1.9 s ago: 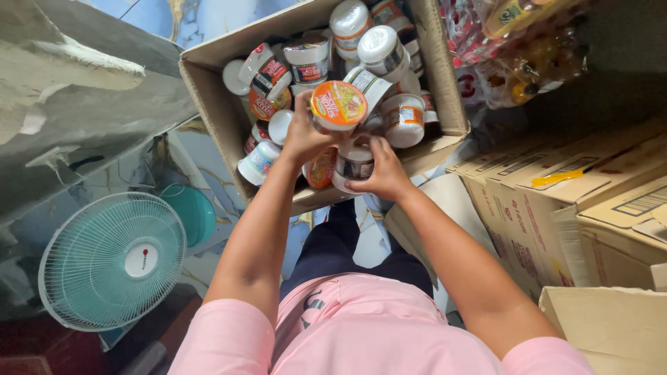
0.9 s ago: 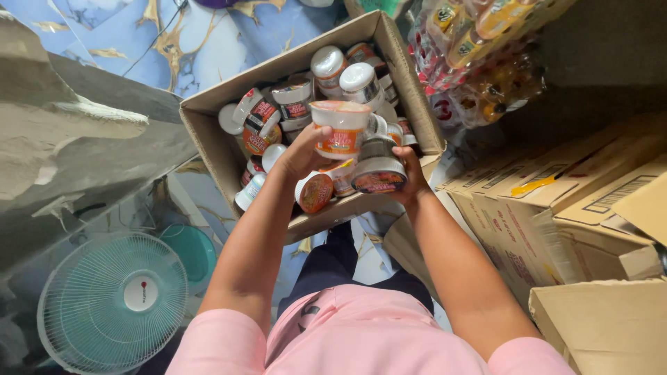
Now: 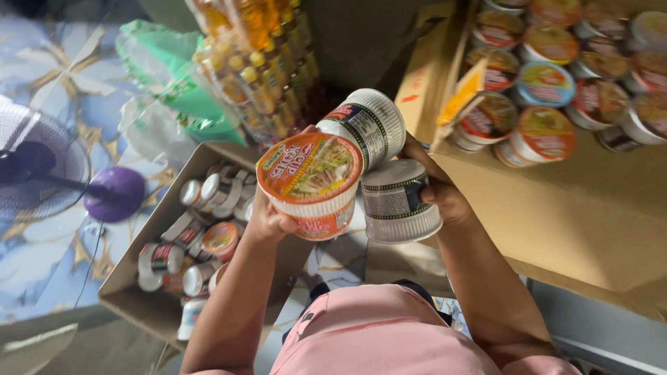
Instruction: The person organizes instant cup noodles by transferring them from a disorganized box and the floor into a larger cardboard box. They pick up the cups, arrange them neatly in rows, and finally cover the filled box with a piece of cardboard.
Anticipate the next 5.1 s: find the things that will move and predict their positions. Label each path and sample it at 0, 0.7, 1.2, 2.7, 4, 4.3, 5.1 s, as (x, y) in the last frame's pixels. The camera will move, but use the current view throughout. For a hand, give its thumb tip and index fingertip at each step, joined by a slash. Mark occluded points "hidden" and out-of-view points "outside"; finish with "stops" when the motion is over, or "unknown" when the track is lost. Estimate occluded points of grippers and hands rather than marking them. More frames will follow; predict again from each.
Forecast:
orange-lid noodle cup: (312, 183) outside outside outside outside outside outside
dark-lid white noodle cup: (400, 201) outside outside outside outside stops
dark-lid white noodle cup: (364, 127) outside outside outside outside outside outside
left hand: (284, 228)/(300, 137) outside outside outside outside outside outside
right hand: (428, 199)/(380, 128) outside outside outside outside outside outside

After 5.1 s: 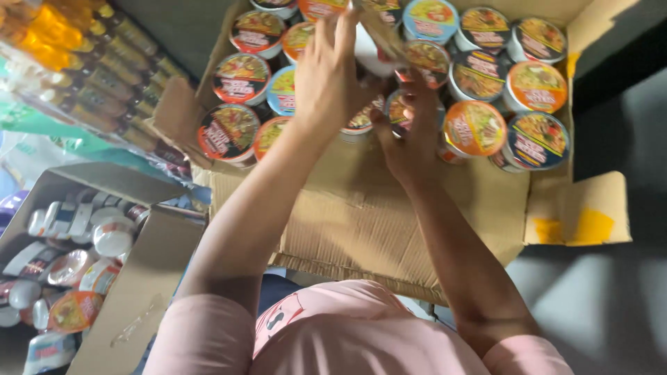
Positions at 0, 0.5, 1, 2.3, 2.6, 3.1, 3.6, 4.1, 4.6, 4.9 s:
dark-lid white noodle cup: (375, 44) (335, 154) (323, 150) hidden hidden hidden hidden (379, 149) stops
orange-lid noodle cup: hidden hidden hidden (55, 285) (81, 274) (59, 280) (38, 238) (34, 202) (178, 189) (375, 188)
orange-lid noodle cup: hidden hidden hidden (102, 249) (123, 244) (128, 250) (120, 216) (161, 187) (302, 205) (448, 214)
left hand: (380, 86)/(357, 13) (340, 192)/(323, 155) (320, 184)/(315, 157) (83, 296)/(54, 293) (106, 274)/(67, 269) (82, 279)/(48, 275) (45, 250)/(25, 228) (39, 236)/outside (205, 254)/(139, 162) (376, 244)/(347, 166)
right hand: (375, 115)/(407, 74) (342, 190)/(362, 157) (333, 189)/(361, 151) (112, 256)/(112, 238) (122, 255)/(121, 224) (118, 261)/(129, 229) (112, 212)/(125, 193) (156, 192)/(173, 149) (284, 237)/(328, 184) (409, 235)/(473, 215)

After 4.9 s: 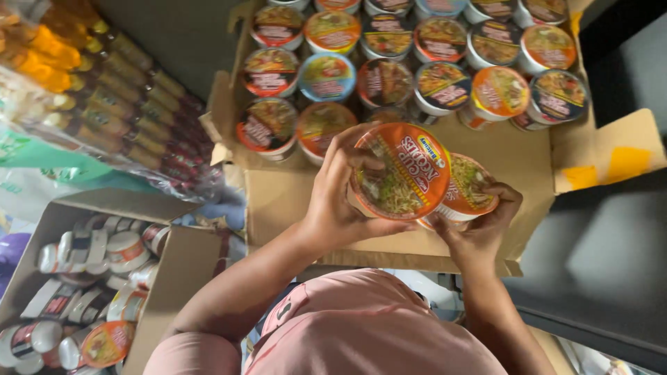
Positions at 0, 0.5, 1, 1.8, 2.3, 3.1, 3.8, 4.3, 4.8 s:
orange-lid noodle cup: (401, 172) (472, 157) (474, 160) (464, 157) (460, 156) (459, 154) (468, 153) (485, 155) (492, 169)
orange-lid noodle cup: (462, 190) (515, 172) (515, 172) (508, 173) (504, 171) (508, 170) (527, 168) (539, 165) (548, 165)
left hand: (408, 226)/(373, 154) (478, 195)/(454, 155) (477, 196)/(459, 157) (465, 191)/(452, 146) (458, 190)/(450, 143) (457, 189)/(449, 140) (465, 186)/(473, 167) (469, 188)/(477, 168) (480, 196)/(481, 167)
right hand: (428, 216)/(485, 187) (479, 196)/(531, 179) (478, 195)/(528, 177) (469, 194)/(519, 177) (467, 194)/(516, 176) (474, 192)/(523, 175) (492, 190)/(540, 174) (504, 186)/(545, 172) (489, 197)/(516, 176)

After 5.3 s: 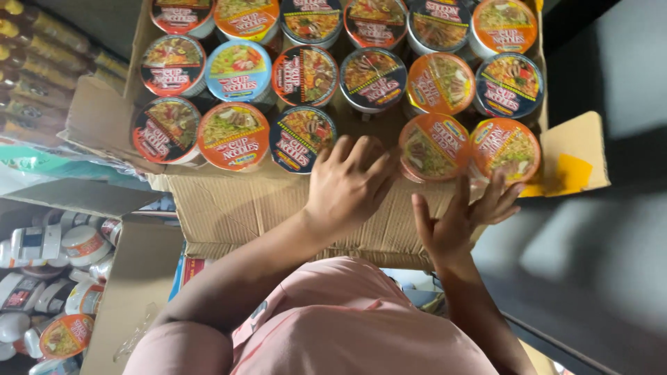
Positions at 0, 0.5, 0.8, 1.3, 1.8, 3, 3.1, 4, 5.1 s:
dark-lid white noodle cup: (303, 139) (303, 139) (303, 139) (303, 139) (303, 139) (303, 139) (303, 139) (365, 177) (362, 167)
dark-lid white noodle cup: (36, 244) (36, 244) (36, 244) (36, 244) (44, 259) outside outside (439, 213) (435, 182)
left hand: (393, 174)/(395, 152) (299, 188)/(299, 162) (179, 262)/(159, 237) (67, 313)/(48, 309) (73, 269)/(31, 274) outside outside (383, 216)/(391, 172) (371, 204)/(389, 159)
right hand: (415, 195)/(460, 169) (303, 204)/(304, 177) (192, 257)/(173, 239) (88, 295)/(70, 284) (89, 258)/(86, 235) outside outside (404, 225)/(439, 192) (410, 202)/(427, 166)

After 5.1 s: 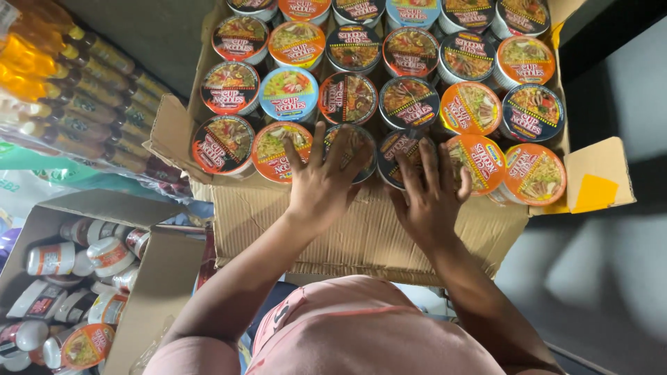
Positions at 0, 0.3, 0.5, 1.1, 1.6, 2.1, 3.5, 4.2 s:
dark-lid white noodle cup: (349, 153) (347, 152) (345, 150) (309, 196) stops
dark-lid white noodle cup: (406, 159) (406, 156) (404, 154) (428, 197) stops
thin cardboard sheet: hidden hidden hidden hidden hidden (326, 274) (330, 271) (326, 296)
left hand: (357, 188)/(370, 145) (361, 192)/(367, 147) (356, 191)/(361, 147) (322, 258)/(323, 220) (236, 363)/(229, 347) (288, 358)/(282, 351) (295, 323)/(294, 317) outside/(219, 353)
right hand: (390, 184)/(401, 151) (387, 185)/(403, 150) (384, 184)/(403, 148) (326, 263)/(328, 236) (254, 374)/(238, 359) (309, 342)/(301, 335) (307, 337)/(297, 318) (282, 331)/(270, 328)

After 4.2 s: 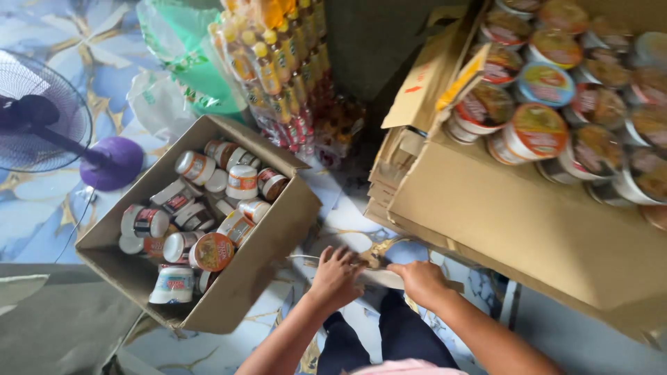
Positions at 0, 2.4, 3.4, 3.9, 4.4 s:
thin cardboard sheet: (377, 275) outside outside outside outside
left hand: (360, 290)/(367, 262) outside unknown
right hand: (406, 274)/(391, 268) outside outside unknown

